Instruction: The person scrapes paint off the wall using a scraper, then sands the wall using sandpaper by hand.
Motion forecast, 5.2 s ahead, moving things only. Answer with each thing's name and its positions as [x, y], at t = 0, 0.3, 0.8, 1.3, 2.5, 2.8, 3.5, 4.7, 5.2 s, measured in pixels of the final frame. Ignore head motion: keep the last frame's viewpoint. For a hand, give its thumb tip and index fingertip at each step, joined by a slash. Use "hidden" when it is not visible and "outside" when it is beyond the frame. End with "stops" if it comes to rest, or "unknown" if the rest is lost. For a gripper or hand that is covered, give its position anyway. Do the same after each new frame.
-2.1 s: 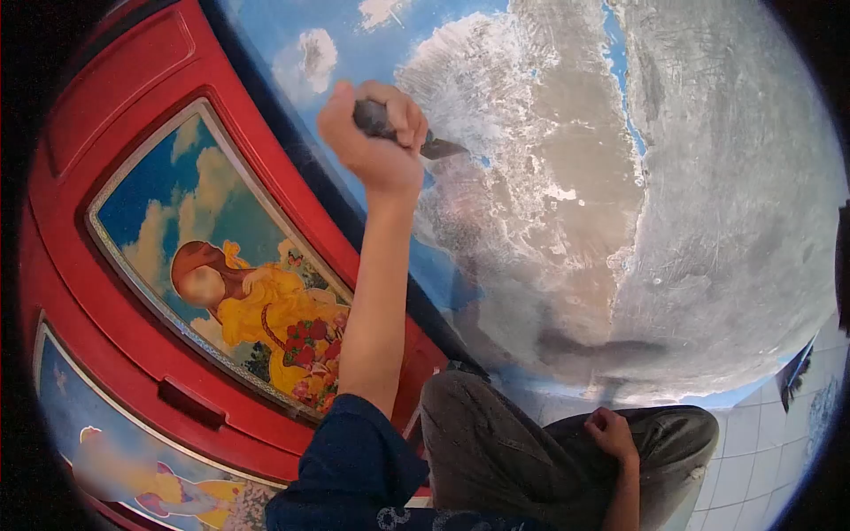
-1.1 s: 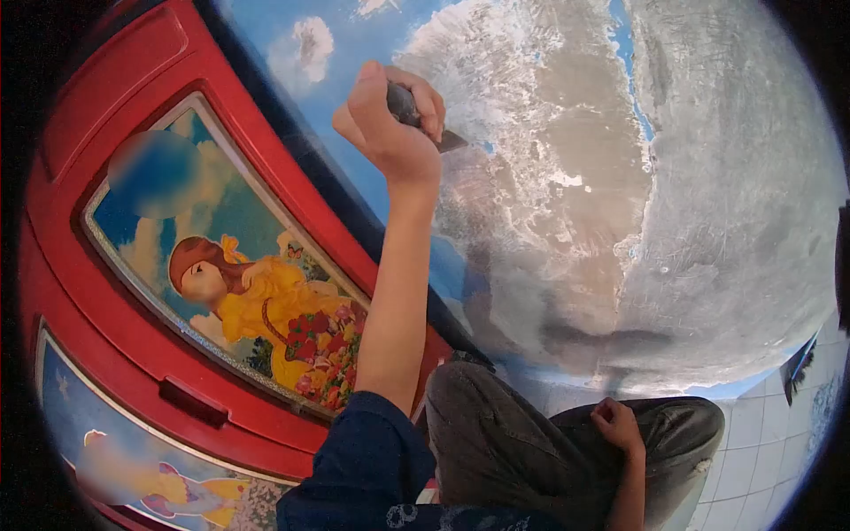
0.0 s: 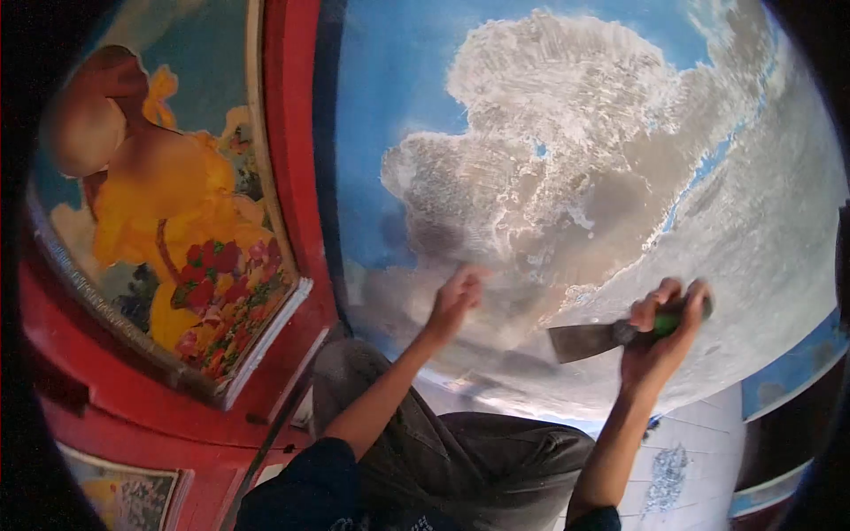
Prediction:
metal scraper with green and black handle: [624, 332] [635, 180] [584, 118] [596, 118] [608, 134] [594, 158] [600, 182] [591, 183] [618, 186]
left hand: [481, 287]/[489, 280] [458, 297]/[465, 312] [464, 308]/[462, 315] [468, 314]/[461, 319] [471, 321]/[466, 323] [470, 323]/[465, 324] [469, 326]/[465, 325] stops
right hand: [699, 297]/[677, 287] [786, 150]/[716, 187] [698, 88]/[628, 114] [752, 72]/[652, 120] [733, 101]/[660, 135] [766, 127]/[690, 138] [719, 223]/[670, 238] [703, 201]/[665, 217] [718, 219]/[680, 231]

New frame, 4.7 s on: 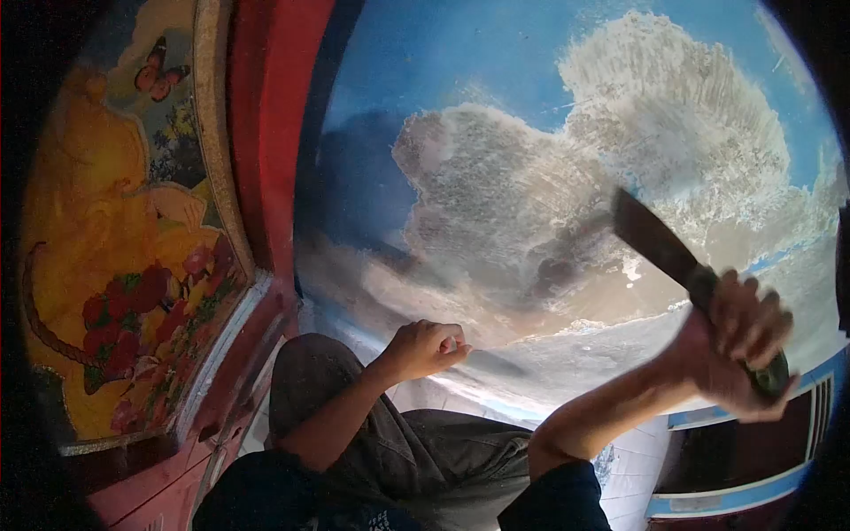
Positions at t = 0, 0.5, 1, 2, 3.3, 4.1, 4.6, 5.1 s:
metal scraper with green and black handle: [701, 284] [729, 307] [781, 346] [612, 354] [585, 307] [567, 318] [630, 321] [742, 234]
left hand: [466, 351]/[457, 346] [466, 351]/[456, 346] [467, 353]/[456, 348] [454, 355]/[443, 347] [443, 364]/[437, 354] stops
right hand: [790, 381]/[758, 370] [793, 408]/[764, 392] [798, 443]/[783, 408] [609, 475]/[596, 407] [463, 433]/[502, 397] [467, 419]/[506, 387] [566, 432]/[587, 397] unknown

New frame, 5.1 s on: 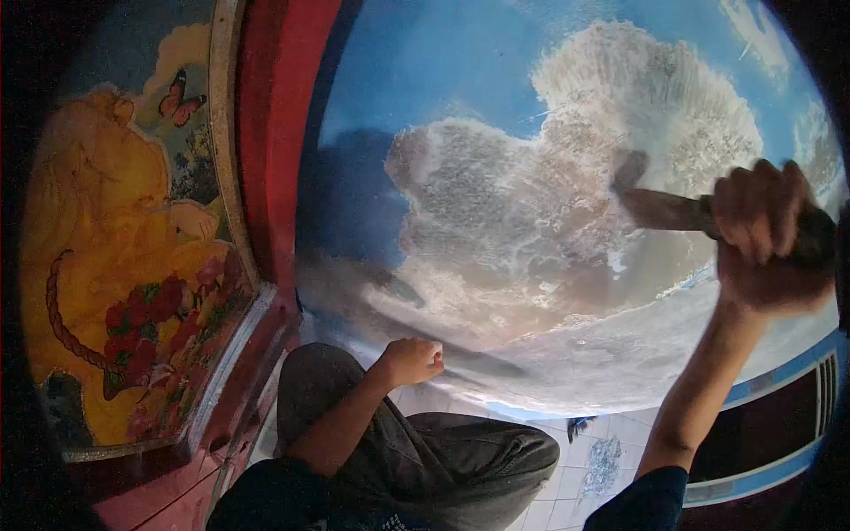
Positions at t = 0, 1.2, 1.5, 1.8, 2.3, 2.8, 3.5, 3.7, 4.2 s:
metal scraper with green and black handle: [709, 216] [691, 236] [693, 242] [742, 258] [737, 263] [735, 260] [692, 236] [674, 235] [714, 229]

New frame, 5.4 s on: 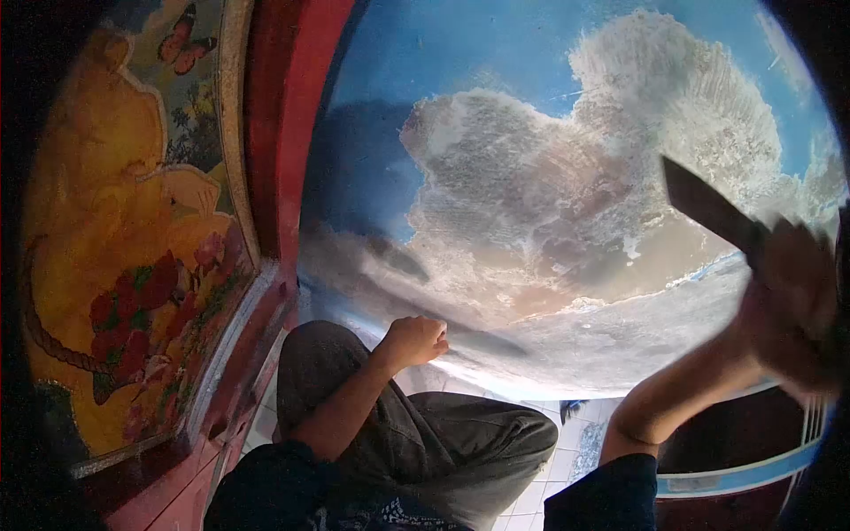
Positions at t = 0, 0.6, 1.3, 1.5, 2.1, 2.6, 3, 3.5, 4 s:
metal scraper with green and black handle: [754, 242] [713, 220] [757, 245] [757, 243] [707, 200] [709, 234] [769, 276] [650, 347] [601, 482]

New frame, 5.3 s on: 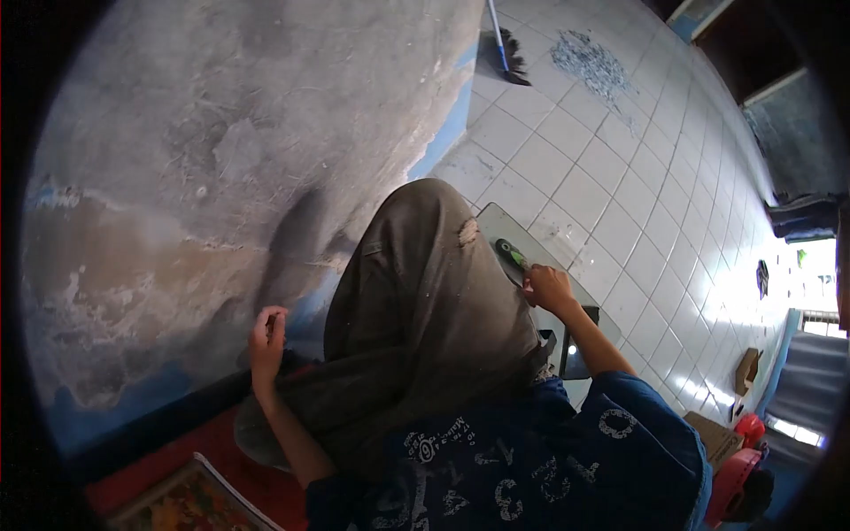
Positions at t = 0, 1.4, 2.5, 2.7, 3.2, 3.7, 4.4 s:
piece of sandpaper: hidden [326, 360] [104, 441] [100, 447] hidden hidden hidden
left hand: [279, 315]/[283, 315] [297, 418]/[284, 402] [117, 461]/[97, 441] [116, 470]/[95, 452] unknown
right hand: [526, 294]/[528, 286] [322, 330]/[325, 334] [109, 358]/[129, 271] [174, 341]/[174, 275] [307, 286]/[274, 204] [465, 235]/[396, 96] [495, 303]/[468, 202]

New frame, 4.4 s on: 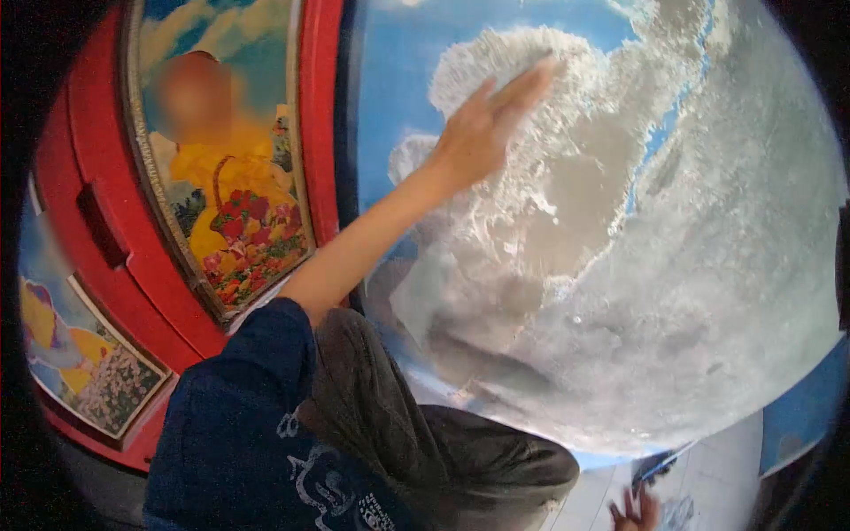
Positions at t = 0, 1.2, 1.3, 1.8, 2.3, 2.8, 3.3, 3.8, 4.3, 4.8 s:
piece of sandpaper: [527, 78] hidden hidden hidden [492, 139] [510, 120] [504, 146] [498, 168] [505, 113] [496, 115]
left hand: [507, 110]/[542, 72] [525, 202]/[513, 137] [523, 203]/[514, 139] unknown
right hand: [620, 518]/[647, 492] outside outside outside outside outside outside outside outside outside

